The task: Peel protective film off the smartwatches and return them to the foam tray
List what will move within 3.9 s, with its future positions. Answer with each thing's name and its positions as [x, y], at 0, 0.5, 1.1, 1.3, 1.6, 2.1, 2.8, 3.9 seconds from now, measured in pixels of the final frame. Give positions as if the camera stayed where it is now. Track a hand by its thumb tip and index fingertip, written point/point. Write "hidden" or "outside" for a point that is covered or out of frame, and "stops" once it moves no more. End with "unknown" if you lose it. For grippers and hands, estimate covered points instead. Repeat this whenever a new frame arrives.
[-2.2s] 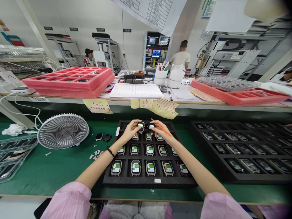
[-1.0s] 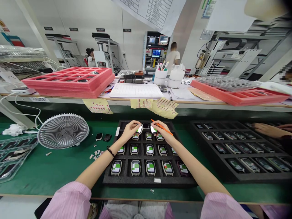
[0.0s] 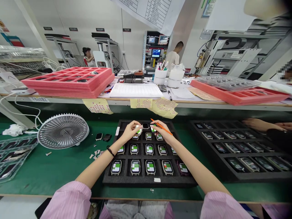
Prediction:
orange stick tool: [162, 128] [161, 127] [160, 127] [160, 127] [160, 128] [154, 132] [160, 131] [160, 131]
silver square smartwatch: [153, 129] [152, 126] [150, 126] [150, 126] [150, 126] [149, 130] [148, 133] [147, 133]
left hand: [143, 127]/[140, 127] [145, 131]/[142, 124] [143, 129]/[141, 123] [144, 131]/[142, 123] [145, 133]/[143, 122] [144, 135]/[147, 127] [146, 136]/[149, 127] [146, 136]/[149, 128]
right hand: [151, 126]/[151, 125] [150, 129]/[151, 123] [150, 132]/[150, 122] [150, 130]/[150, 122] [150, 131]/[149, 122] [146, 133]/[145, 126] [149, 134]/[146, 127] [149, 134]/[146, 127]

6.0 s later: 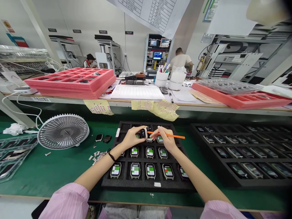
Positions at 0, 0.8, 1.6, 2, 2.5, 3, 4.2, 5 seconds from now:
orange stick tool: [167, 134] [158, 133] [160, 130] [161, 130] [162, 128] [154, 133] [152, 134] [151, 134]
silver square smartwatch: [143, 133] [143, 133] [143, 128] [142, 128] [128, 123] hidden [125, 127] [125, 127]
silver square smartwatch: [146, 133] [147, 131] [150, 130] [150, 130] [155, 127] hidden hidden hidden
silver square smartwatch: hidden hidden hidden hidden [136, 138] [136, 138] [137, 137] [138, 130]
left hand: [145, 138]/[147, 127] [146, 137]/[148, 128] [146, 133]/[144, 124] [145, 132]/[143, 123] [126, 120]/[129, 119] [134, 127]/[133, 130] [138, 133]/[140, 135] [140, 128]/[140, 126]
right hand: [159, 127]/[152, 137] [148, 134]/[154, 133] [152, 129]/[157, 131] [153, 128]/[158, 130] [155, 124]/[162, 128] [151, 130]/[153, 133] [150, 134]/[148, 135] [147, 132]/[145, 133]

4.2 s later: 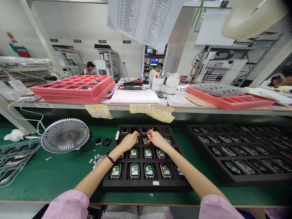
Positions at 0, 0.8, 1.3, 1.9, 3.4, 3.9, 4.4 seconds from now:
orange stick tool: [150, 136] [150, 136] [156, 132] stops
silver square smartwatch: [136, 139] [137, 132] stops
silver square smartwatch: [146, 141] [145, 140] [145, 133] stops
left hand: [137, 135]/[139, 137] [138, 130]/[139, 128] stops
right hand: [149, 136]/[147, 137] [146, 134]/[144, 135] [147, 134]/[145, 130] stops

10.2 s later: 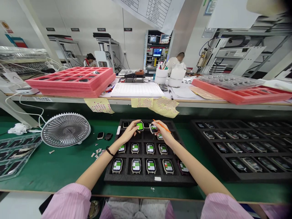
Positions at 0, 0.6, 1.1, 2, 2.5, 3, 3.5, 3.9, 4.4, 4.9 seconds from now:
orange stick tool: [162, 126] [161, 126] [156, 129] [156, 131] [157, 131] [165, 127] [165, 129] stops
silver square smartwatch: [140, 126] [140, 126] [144, 131] [142, 131] [142, 133] [140, 128] stops
silver square smartwatch: [153, 128] [153, 128] [149, 130] [147, 131] [147, 132] [144, 127] stops
left hand: [139, 126]/[141, 121] [140, 127]/[141, 121] [145, 136]/[146, 126] [145, 136]/[147, 127] [145, 137]/[148, 128] [144, 133]/[144, 123] stops
right hand: [153, 123]/[153, 125] [153, 122]/[153, 125] [147, 128]/[145, 127] [147, 133]/[143, 128] [146, 135]/[143, 128] [161, 120]/[153, 124] [159, 121]/[153, 128] [157, 122]/[151, 129] stops

